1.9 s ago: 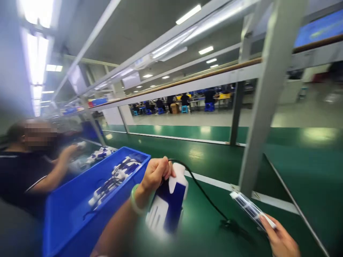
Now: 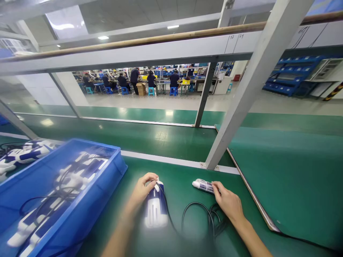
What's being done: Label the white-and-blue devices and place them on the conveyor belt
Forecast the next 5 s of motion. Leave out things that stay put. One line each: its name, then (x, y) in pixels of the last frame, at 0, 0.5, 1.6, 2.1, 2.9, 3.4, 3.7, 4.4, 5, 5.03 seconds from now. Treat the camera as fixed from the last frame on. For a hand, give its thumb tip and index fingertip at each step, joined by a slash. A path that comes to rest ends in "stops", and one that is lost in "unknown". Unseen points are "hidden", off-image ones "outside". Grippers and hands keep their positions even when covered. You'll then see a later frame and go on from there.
white-and-blue corded device: (156, 206) (154, 204) (148, 207) (149, 207) (149, 207) (150, 206) (152, 207) (154, 208) stops
small barcode sticker: hidden (216, 186) (154, 214) (154, 214) (154, 214) (154, 213) (156, 216) (153, 214) (152, 208) (153, 208)
left hand: (156, 182)/(157, 182) (156, 182)/(159, 185) (154, 184)/(156, 191) (155, 184)/(156, 192) (155, 184)/(156, 193) (156, 185)/(156, 194) (157, 187)/(157, 195) (156, 187)/(157, 196) (151, 182)/(154, 189) (151, 182)/(154, 189)
right hand: (214, 187)/(212, 185) (220, 189)/(220, 187) (157, 210)/(162, 206) (158, 211)/(161, 208) (159, 212)/(160, 211) (156, 212)/(160, 205) (151, 212)/(162, 198) (172, 215)/(174, 210) (189, 213)/(187, 201) (185, 211)/(184, 197)

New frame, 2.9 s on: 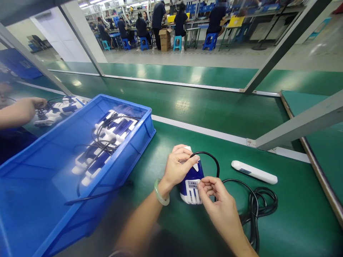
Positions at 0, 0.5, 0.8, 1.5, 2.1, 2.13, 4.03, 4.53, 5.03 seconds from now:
white-and-blue corded device: (191, 178) (192, 179) (194, 179) (196, 181) (192, 176) (192, 176) (203, 123) (217, 105) (200, 94)
left hand: (198, 157)/(198, 166) (200, 158)/(199, 167) (202, 160)/(200, 169) (201, 160)/(201, 170) (192, 152)/(192, 160) (192, 153)/(193, 160) (177, 141)/(182, 142) unknown
right hand: (200, 184)/(201, 183) (198, 185)/(201, 178) (192, 183)/(203, 171) (216, 191)/(216, 186) (240, 196)/(234, 181) (235, 192)/(232, 176) (230, 76)/(228, 87) (241, 65)/(236, 78) (243, 115)/(241, 109)

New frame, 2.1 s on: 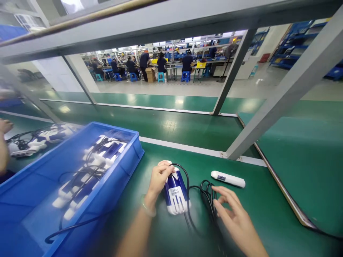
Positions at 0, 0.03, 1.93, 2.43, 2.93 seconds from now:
white-and-blue corded device: (176, 189) (176, 189) (178, 141) (190, 127) (176, 119)
left hand: (173, 167)/(175, 174) (173, 167)/(175, 174) (161, 158)/(166, 159) unknown
right hand: (214, 200)/(209, 188) (209, 197)/(207, 185) (189, 110)/(189, 116) (199, 100)/(198, 108) (207, 133)/(205, 129)

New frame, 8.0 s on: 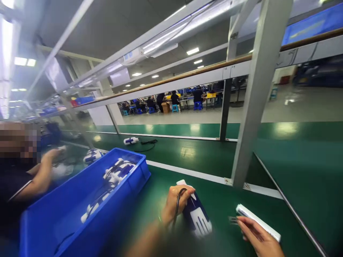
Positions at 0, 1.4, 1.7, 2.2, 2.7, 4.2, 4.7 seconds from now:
left hand: (191, 187)/(195, 192) (188, 193)/(194, 199) (188, 194)/(195, 199) (188, 193)/(195, 199) (188, 193)/(195, 200) (188, 193)/(195, 201) (188, 195)/(196, 202)

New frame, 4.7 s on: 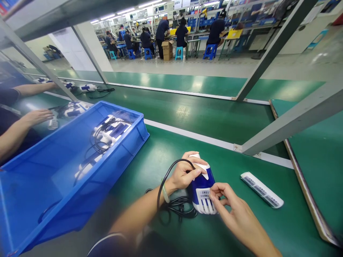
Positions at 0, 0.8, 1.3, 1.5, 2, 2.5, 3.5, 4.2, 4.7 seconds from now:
white-and-blue corded device: (202, 186) (202, 187) (202, 186) (202, 187) (200, 185) (211, 108) (188, 96) (193, 97) (193, 97)
curled barcode label sheet: (262, 190) (262, 190) (262, 190) (262, 190) (262, 190) (262, 190) (262, 190) (262, 190) (278, 196)
left hand: (202, 171)/(209, 177) (202, 171)/(209, 177) (202, 173)/(209, 178) (203, 173)/(209, 178) (203, 170)/(207, 174) (169, 143)/(172, 139) (157, 141)/(162, 139) (167, 143)/(171, 143) (197, 163)/(199, 162)
right hand: (212, 194)/(212, 193) (213, 194)/(213, 193) (201, 191)/(213, 173) (207, 190)/(213, 174) (196, 189)/(209, 170) (217, 114)/(220, 113) (191, 118)/(188, 118) (251, 153)/(245, 154) (249, 185)/(244, 181)

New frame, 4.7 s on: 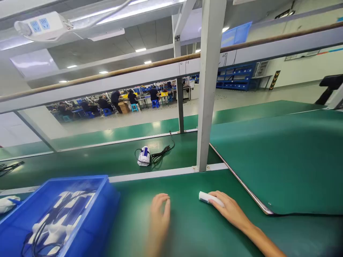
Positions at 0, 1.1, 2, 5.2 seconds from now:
curled barcode label sheet: (211, 199) (190, 217) (191, 226) hidden
left hand: (168, 202)/(170, 200) (187, 212)/(185, 221) (189, 214)/(189, 218) unknown
right hand: (210, 199)/(207, 197) (194, 214)/(195, 220) (192, 215)/(196, 222) unknown

